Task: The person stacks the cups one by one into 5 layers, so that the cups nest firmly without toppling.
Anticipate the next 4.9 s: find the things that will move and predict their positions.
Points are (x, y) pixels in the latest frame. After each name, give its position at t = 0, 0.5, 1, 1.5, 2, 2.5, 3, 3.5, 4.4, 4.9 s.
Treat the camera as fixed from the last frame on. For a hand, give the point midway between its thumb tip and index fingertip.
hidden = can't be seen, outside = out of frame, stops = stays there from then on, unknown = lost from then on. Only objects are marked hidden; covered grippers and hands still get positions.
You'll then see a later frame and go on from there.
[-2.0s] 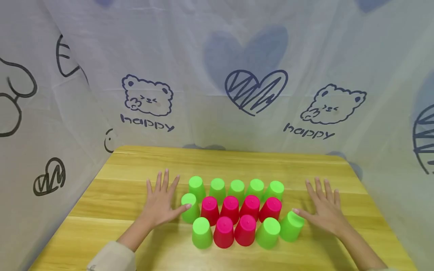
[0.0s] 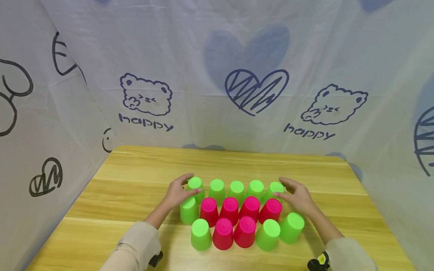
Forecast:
green plastic cup: (196, 188) (196, 188) (197, 187) (197, 183) (200, 175) (204, 169) (206, 173) stops
green plastic cup: (275, 192) (275, 192) (275, 192) (275, 192) (275, 192) (275, 192) (275, 192) (277, 191) (280, 189) (282, 179)
left hand: (197, 179) (196, 180) (196, 178) (197, 173) (200, 165) (204, 160) (208, 163) (209, 163) (202, 162) (200, 163)

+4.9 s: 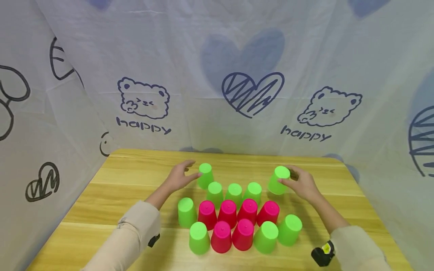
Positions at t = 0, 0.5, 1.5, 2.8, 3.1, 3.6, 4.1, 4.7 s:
green plastic cup: (279, 181) (273, 175) (254, 169) (229, 175) (223, 175) stops
left hand: (197, 166) (195, 181) (187, 196) (185, 201) (185, 203) stops
right hand: (276, 171) (271, 166) (252, 161) (226, 167) (221, 168) (221, 168) (220, 166) (223, 165)

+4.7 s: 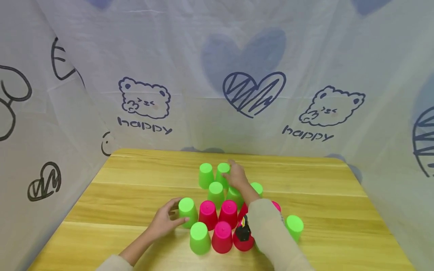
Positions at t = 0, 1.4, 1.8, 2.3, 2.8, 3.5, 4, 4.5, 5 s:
green plastic cup: (188, 213) (182, 205) (183, 199) (184, 190) (195, 182) (213, 175) (224, 171) (235, 166) (239, 167)
left hand: (188, 204) (182, 196) (183, 190) (184, 182) (194, 174) (210, 168) (222, 163) (232, 159) (236, 161)
right hand: (224, 165) (247, 173) (251, 179) (253, 184) stops

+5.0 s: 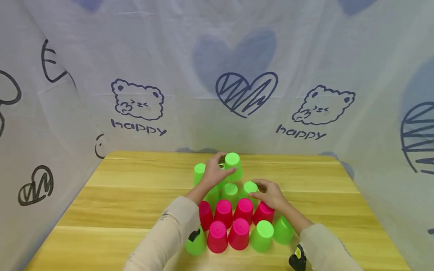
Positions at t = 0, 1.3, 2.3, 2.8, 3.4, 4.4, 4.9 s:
green plastic cup: (233, 166) (235, 173) stops
green plastic cup: (250, 191) (250, 191) (250, 191) (250, 192) (250, 188) (255, 176) (255, 174)
left hand: (231, 160) (233, 167) (232, 167) (230, 162) (221, 168) (209, 182) (208, 185)
right hand: (247, 185) (247, 184) (247, 185) (247, 186) (250, 179) (254, 167) (254, 165)

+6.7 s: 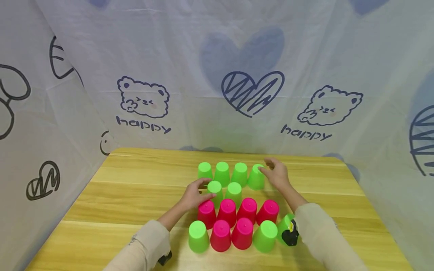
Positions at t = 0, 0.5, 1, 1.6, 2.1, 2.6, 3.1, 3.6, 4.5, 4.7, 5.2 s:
green plastic cup: (234, 193) (234, 193) (234, 193) (234, 193) (234, 193) (234, 193) (234, 193) (239, 190) (255, 188) (258, 188) (268, 186)
green plastic cup: (215, 193) (215, 193) (215, 193) (215, 193) (215, 193) (215, 193) (215, 193) (215, 193) (213, 192) (212, 190) (207, 185)
left hand: (213, 184) (213, 184) (213, 184) (214, 184) (214, 184) (214, 184) (214, 185) (214, 184) (212, 183) (210, 181) (206, 175)
right hand: (258, 162) (255, 164) (245, 173) (238, 179) (234, 183) (230, 185) (232, 186) (237, 183) (253, 178) (256, 178) (266, 176)

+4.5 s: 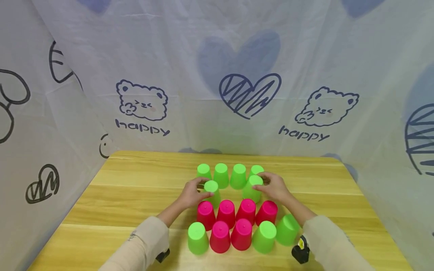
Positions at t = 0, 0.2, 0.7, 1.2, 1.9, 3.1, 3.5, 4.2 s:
green plastic cup: (254, 189) (257, 189) (267, 187) (273, 183) (273, 180) stops
green plastic cup: (212, 193) (210, 191) (206, 186) (205, 180) (208, 171) (215, 164) (213, 162) (214, 159)
left hand: (211, 185) (209, 183) (205, 177) (204, 171) (206, 163) (213, 155) (211, 152) (213, 150)
right hand: (251, 179) (255, 179) (264, 177) (270, 174) (270, 170) (274, 169) (278, 171) (279, 184)

